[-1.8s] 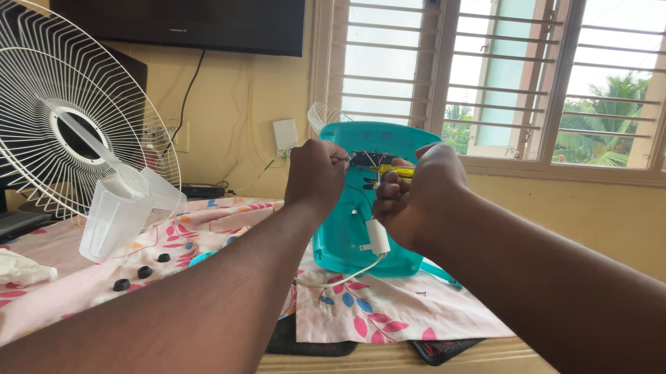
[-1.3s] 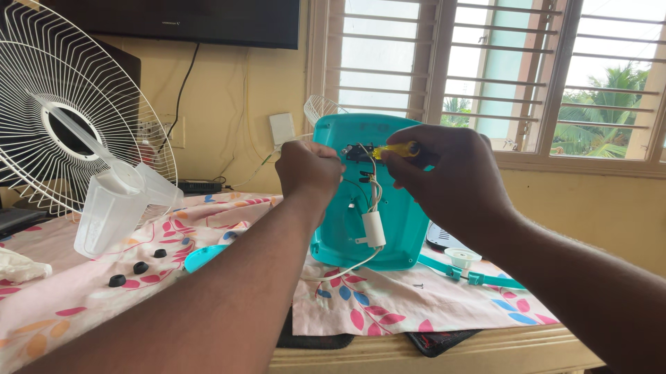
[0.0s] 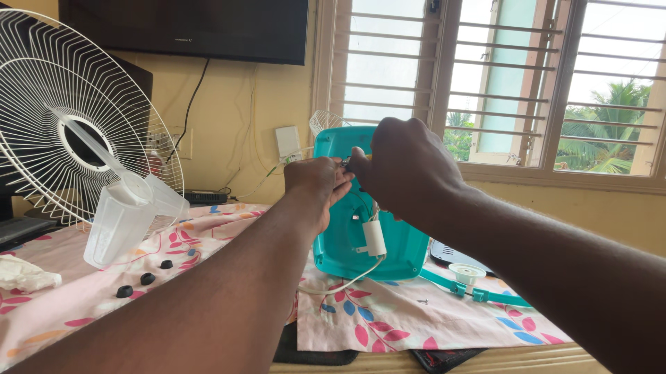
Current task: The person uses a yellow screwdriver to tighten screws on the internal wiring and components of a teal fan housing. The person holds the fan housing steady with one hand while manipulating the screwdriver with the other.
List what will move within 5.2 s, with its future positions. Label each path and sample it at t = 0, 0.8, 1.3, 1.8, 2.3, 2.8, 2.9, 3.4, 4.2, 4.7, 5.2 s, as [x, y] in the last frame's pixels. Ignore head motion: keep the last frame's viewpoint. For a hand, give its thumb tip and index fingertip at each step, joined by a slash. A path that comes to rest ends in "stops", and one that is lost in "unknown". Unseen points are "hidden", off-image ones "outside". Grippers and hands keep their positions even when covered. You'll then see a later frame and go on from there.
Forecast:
yellow screwdriver: [368, 158] [398, 165] [378, 163] [376, 165] [372, 161] [380, 154] [381, 157] [383, 158] [358, 171] [358, 178] [366, 164]
left hand: [334, 170]/[341, 165] [329, 179]/[334, 176] [327, 165]/[343, 165] [330, 168]/[347, 164] [339, 184]/[350, 164] [331, 169]/[347, 164] [331, 168]/[345, 163] [334, 178]/[341, 180] [346, 161]/[350, 166] [344, 159]/[348, 166] [354, 162]/[344, 152]
right hand: [351, 151]/[378, 176] [385, 170]/[392, 163] [368, 175]/[369, 157] [364, 180]/[366, 162] [358, 173]/[366, 164] [353, 143]/[378, 171] [355, 150]/[387, 180] [359, 150]/[376, 142] [342, 174]/[350, 184] [336, 191]/[342, 181] [346, 171]/[360, 175]

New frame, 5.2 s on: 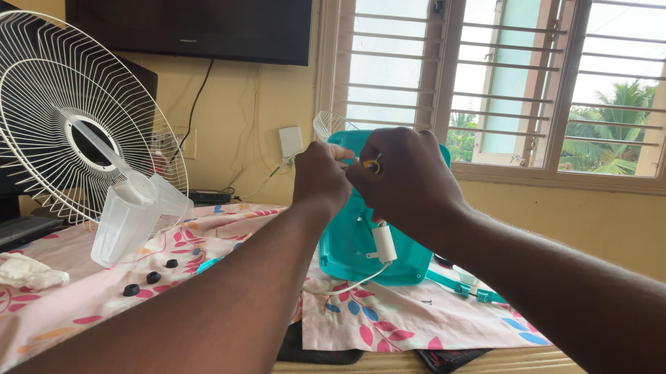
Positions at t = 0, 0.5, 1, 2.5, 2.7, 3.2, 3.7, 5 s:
yellow screwdriver: [370, 164] [375, 163] [369, 177] [392, 183] [391, 182] [387, 177] [380, 173] [373, 177]
left hand: [358, 162]/[348, 152] [356, 169]/[350, 167] [353, 177]/[347, 165] [352, 178]/[354, 164] [352, 178]/[354, 164] [351, 178]/[354, 166] [350, 177]/[356, 165] [349, 171]/[354, 166]
right hand: [351, 171]/[365, 174] [355, 169]/[374, 178] [373, 167]/[384, 205] [379, 193]/[360, 176] [380, 190]/[361, 175] [376, 190]/[362, 170] [367, 182]/[364, 174] [387, 179]/[386, 170]

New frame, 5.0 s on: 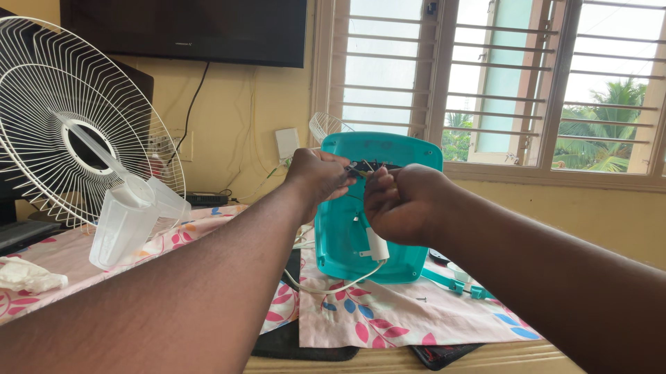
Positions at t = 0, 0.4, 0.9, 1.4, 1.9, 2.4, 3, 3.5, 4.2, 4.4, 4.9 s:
yellow screwdriver: [366, 177] [381, 155] [385, 168] [380, 171] [368, 167] [381, 164] [373, 164] [366, 164] [367, 171] [368, 173] [368, 178]
left hand: [343, 171]/[348, 166] [342, 170]/[349, 165] [341, 166]/[347, 165] [345, 163]/[350, 166] [347, 160]/[351, 166] [348, 161]/[350, 166] [343, 161]/[348, 165] [348, 161]/[349, 167] stops
right hand: [380, 178]/[378, 169] [393, 155]/[385, 181] [372, 183]/[367, 161] [371, 186]/[363, 164] [357, 177]/[364, 177] [372, 156]/[365, 166] [365, 158]/[388, 189] [365, 174]/[382, 179] [361, 170]/[362, 181] [369, 170]/[365, 164] [377, 177]/[361, 187]

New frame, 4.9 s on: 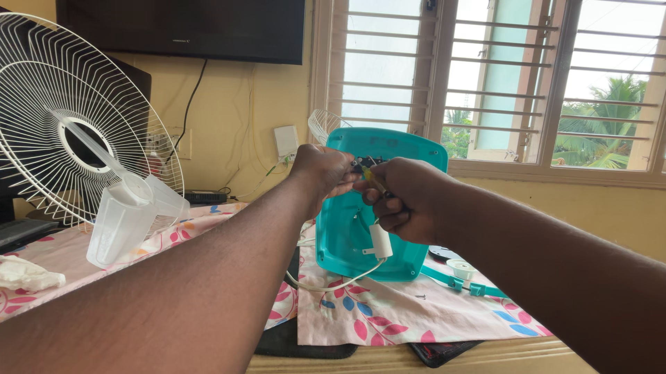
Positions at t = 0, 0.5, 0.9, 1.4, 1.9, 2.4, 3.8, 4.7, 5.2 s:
yellow screwdriver: [368, 176] [367, 173] [367, 175] hidden hidden hidden [382, 157] [374, 160] [360, 162]
right hand: [377, 175]/[361, 185] [369, 168]/[362, 188] [371, 170]/[361, 190] [360, 180]/[382, 195] [361, 170]/[359, 172] [363, 171]/[359, 163] [373, 167]/[373, 161] [362, 175]/[358, 160] [354, 174]/[363, 182]

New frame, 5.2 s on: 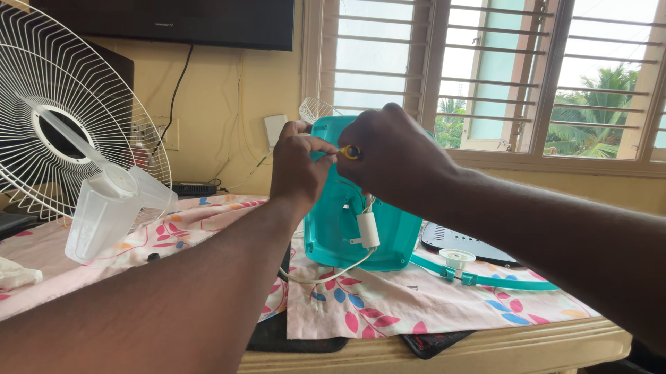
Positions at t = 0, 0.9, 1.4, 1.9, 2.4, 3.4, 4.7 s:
yellow screwdriver: [350, 152] [363, 145] [373, 152] [369, 152] [359, 155] [353, 149] [368, 176]
left hand: [333, 157]/[334, 150] [331, 156]/[330, 151] [332, 157]/[331, 152] [332, 158]/[331, 153] [332, 159]/[331, 154] [327, 159]/[325, 153] [357, 159]/[353, 175]
right hand: [343, 165]/[354, 173] [378, 124]/[373, 143] [365, 168]/[356, 145] [363, 167]/[358, 148] [341, 166]/[344, 165] [348, 143]/[349, 161] [365, 171]/[356, 181]

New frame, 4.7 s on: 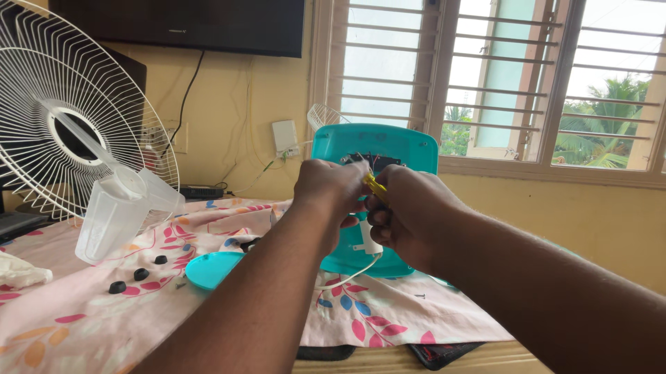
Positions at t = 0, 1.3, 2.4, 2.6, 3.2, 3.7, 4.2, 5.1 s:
yellow screwdriver: [376, 186] [372, 155] [352, 166] [351, 164] [364, 163] [365, 164] [362, 167] hidden
left hand: [365, 168]/[360, 184] [323, 150]/[342, 158] [323, 140]/[341, 155] stops
right hand: [373, 181]/[364, 191] [358, 170]/[369, 166] [363, 165]/[348, 175] [358, 165]/[344, 165] [355, 168]/[377, 183] [358, 173]/[379, 180] [354, 171]/[377, 178] [356, 159]/[371, 184]

